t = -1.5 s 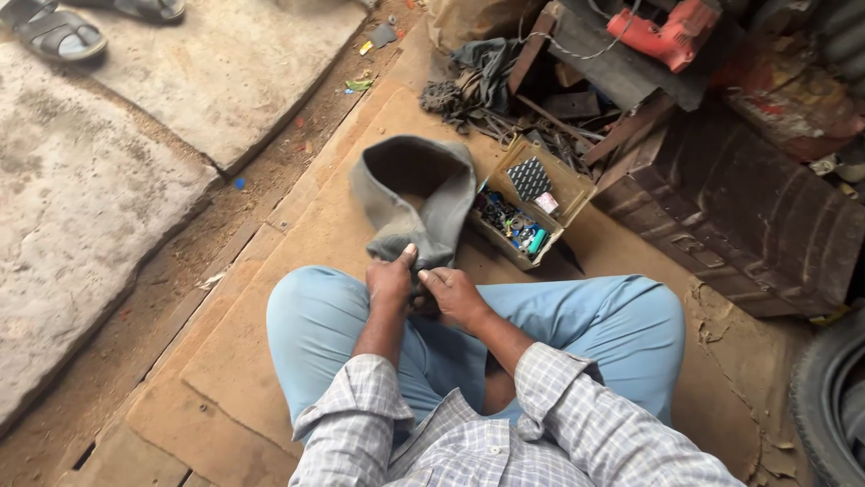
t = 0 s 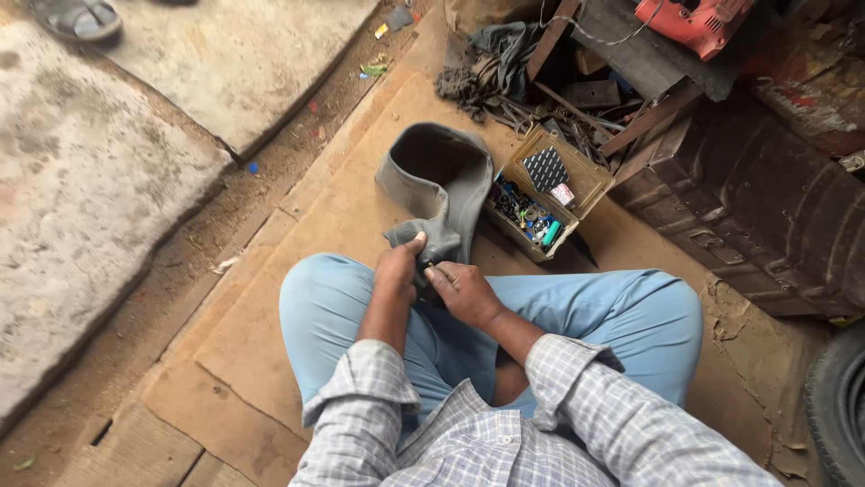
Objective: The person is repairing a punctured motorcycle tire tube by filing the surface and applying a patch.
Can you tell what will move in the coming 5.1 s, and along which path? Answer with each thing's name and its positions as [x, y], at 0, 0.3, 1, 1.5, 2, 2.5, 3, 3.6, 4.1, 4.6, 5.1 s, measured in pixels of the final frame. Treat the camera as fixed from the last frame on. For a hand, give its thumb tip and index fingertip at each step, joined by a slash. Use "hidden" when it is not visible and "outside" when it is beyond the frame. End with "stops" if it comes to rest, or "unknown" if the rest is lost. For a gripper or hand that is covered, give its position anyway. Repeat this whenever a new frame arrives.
left hand: [423, 233]/[428, 243] [432, 227]/[430, 244] [437, 232]/[433, 229] [428, 231]/[427, 230] [434, 231]/[431, 230] [434, 230]/[430, 229] [436, 229]/[422, 228] [439, 234]/[426, 250] [441, 232]/[429, 244] [430, 237]/[414, 250] [426, 235]/[418, 245]
right hand: [432, 273]/[437, 282] [445, 251]/[441, 270] [444, 269]/[443, 272] [439, 271]/[446, 268] [438, 263]/[452, 271] [443, 258]/[448, 248] [445, 247]/[454, 265] [443, 258]/[444, 277] [446, 250]/[444, 271] [438, 269]/[439, 280] [438, 276]/[443, 275]

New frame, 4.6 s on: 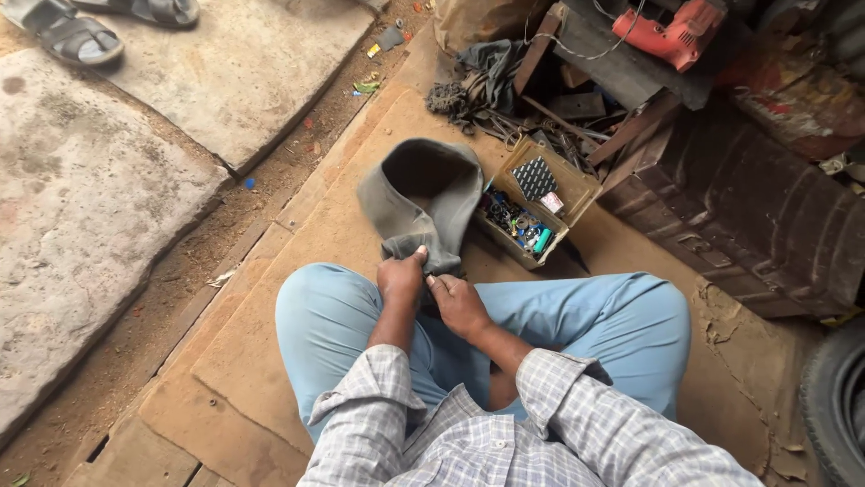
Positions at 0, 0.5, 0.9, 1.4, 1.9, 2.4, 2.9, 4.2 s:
left hand: [424, 248]/[409, 261] [419, 245]/[412, 256] [430, 242]/[421, 252] [432, 246]/[426, 252] [423, 241]/[424, 247] [439, 257]/[434, 248] [431, 258]/[425, 258] [434, 251]/[423, 245]
right hand: [431, 278]/[433, 290] [432, 285]/[437, 285] [436, 275]/[442, 284] [437, 279]/[437, 288] [435, 276]/[442, 277] [453, 261]/[456, 270] [448, 258]/[449, 272] [451, 253]/[447, 271]

